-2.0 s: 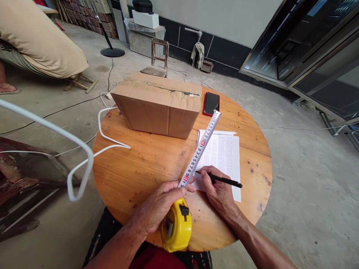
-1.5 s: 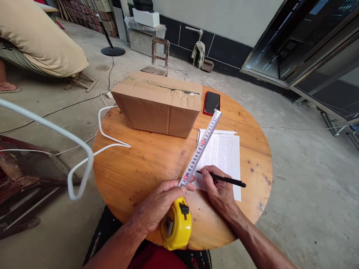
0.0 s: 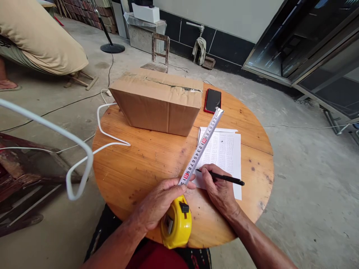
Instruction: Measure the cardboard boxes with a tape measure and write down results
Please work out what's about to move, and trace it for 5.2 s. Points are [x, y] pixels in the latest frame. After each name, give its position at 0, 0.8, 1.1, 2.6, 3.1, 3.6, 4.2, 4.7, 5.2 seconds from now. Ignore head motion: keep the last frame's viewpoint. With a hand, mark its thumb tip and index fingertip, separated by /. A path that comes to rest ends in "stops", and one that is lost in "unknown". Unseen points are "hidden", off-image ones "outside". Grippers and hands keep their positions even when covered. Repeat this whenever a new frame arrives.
black pen: [220, 176] [230, 174] [227, 174] [228, 175] [226, 175] [225, 175] [231, 174] [228, 174] [227, 174]
right hand: [204, 170]/[200, 174] [209, 168]/[205, 173] [207, 169]/[203, 173] [208, 169]/[204, 173] [207, 169]/[203, 173] [206, 169]/[202, 173] [210, 168]/[207, 172] [208, 168]/[204, 173] [208, 170]/[204, 174]

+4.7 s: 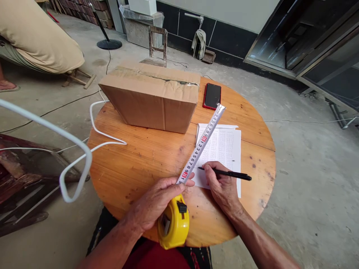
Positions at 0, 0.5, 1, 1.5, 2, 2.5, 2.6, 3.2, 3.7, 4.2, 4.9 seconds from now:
yellow tape measure: [174, 222] [174, 222] [174, 222] [174, 222] [173, 225] [173, 227] [171, 228] [134, 226] [94, 252] [121, 256] [130, 255]
black pen: [225, 173] [224, 173] [235, 174] [236, 178] [225, 164] [216, 171] stops
brown cardboard box: [151, 98] [151, 98] [151, 98] [151, 98] [151, 98] [151, 98] [151, 98] [146, 99] [137, 110] [131, 129] [131, 122]
left hand: [186, 183]/[193, 180] [186, 183]/[194, 180] [187, 184]/[195, 181] [189, 187]/[197, 184] [191, 191]/[197, 187] [188, 191]/[196, 188] [188, 191]/[195, 188] [139, 192]/[157, 186] [90, 225]/[128, 200] [123, 217]/[143, 204] [129, 225]/[147, 207]
right hand: [206, 166]/[202, 171] [206, 168]/[202, 172] [214, 164]/[209, 166] [220, 163]/[217, 152] [233, 161]/[221, 149] [223, 176]/[211, 164] [222, 172]/[211, 161] [178, 110]/[188, 65] [175, 140]/[167, 85] [174, 157]/[168, 98] [173, 152]/[170, 93]

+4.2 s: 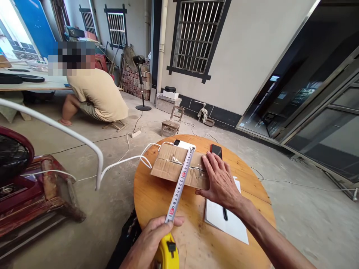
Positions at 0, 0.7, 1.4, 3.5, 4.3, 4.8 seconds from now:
yellow tape measure: [168, 253] [173, 253] [174, 257] [117, 181] [98, 267] outside
brown cardboard box: [181, 167] [181, 164] [183, 166] [181, 176] [178, 190] [177, 188]
left hand: [173, 219]/[179, 220] [177, 225]/[180, 224] [178, 236]/[179, 226] [154, 163]/[152, 167] [131, 227]/[132, 236] [146, 243]/[149, 247]
right hand: [198, 188]/[201, 156] [199, 185]/[201, 154] [205, 189]/[206, 156] [210, 194]/[211, 163] [208, 214]/[199, 195] [207, 215]/[197, 198]

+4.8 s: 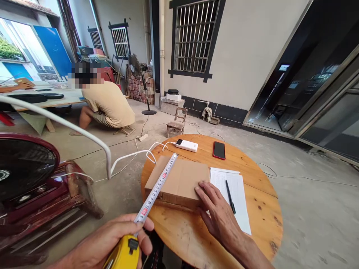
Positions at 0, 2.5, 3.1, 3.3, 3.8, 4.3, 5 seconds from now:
yellow tape measure: [125, 253] [159, 267] [201, 228] [199, 231] [204, 225] [202, 226] [202, 227]
black pen: [230, 197] [257, 199] outside [316, 241] [284, 197] [236, 184] [229, 188]
brown cardboard box: [178, 182] [180, 159] stops
left hand: [148, 224]/[152, 228] [175, 240]/[179, 250] [214, 212]/[214, 211] [213, 208]/[213, 210] [212, 205]/[215, 209] [209, 204]/[212, 208] [208, 204]/[213, 207]
right hand: [206, 205]/[196, 190] [254, 200]/[250, 196] [315, 267]/[302, 257] [283, 227]/[276, 231] [245, 204]/[239, 203] [226, 193]/[224, 200] [221, 199]/[219, 204]

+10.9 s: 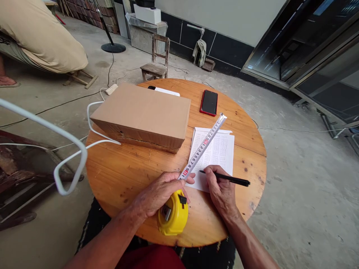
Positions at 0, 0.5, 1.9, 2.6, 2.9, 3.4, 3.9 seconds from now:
black pen: [225, 177] [224, 178] [228, 178] [224, 176] [225, 176] [224, 176] [242, 176]
left hand: [188, 180]/[195, 193] [188, 180]/[195, 181] [188, 181]/[194, 195] [187, 180]/[195, 181] [188, 180]/[195, 181] [188, 181]/[196, 184] [189, 182]/[195, 181]
right hand: [208, 169]/[205, 175] [207, 169]/[204, 174] [211, 169]/[207, 176] [209, 169]/[205, 174] [209, 169]/[205, 175] [209, 169]/[206, 175] [226, 165]/[223, 160]

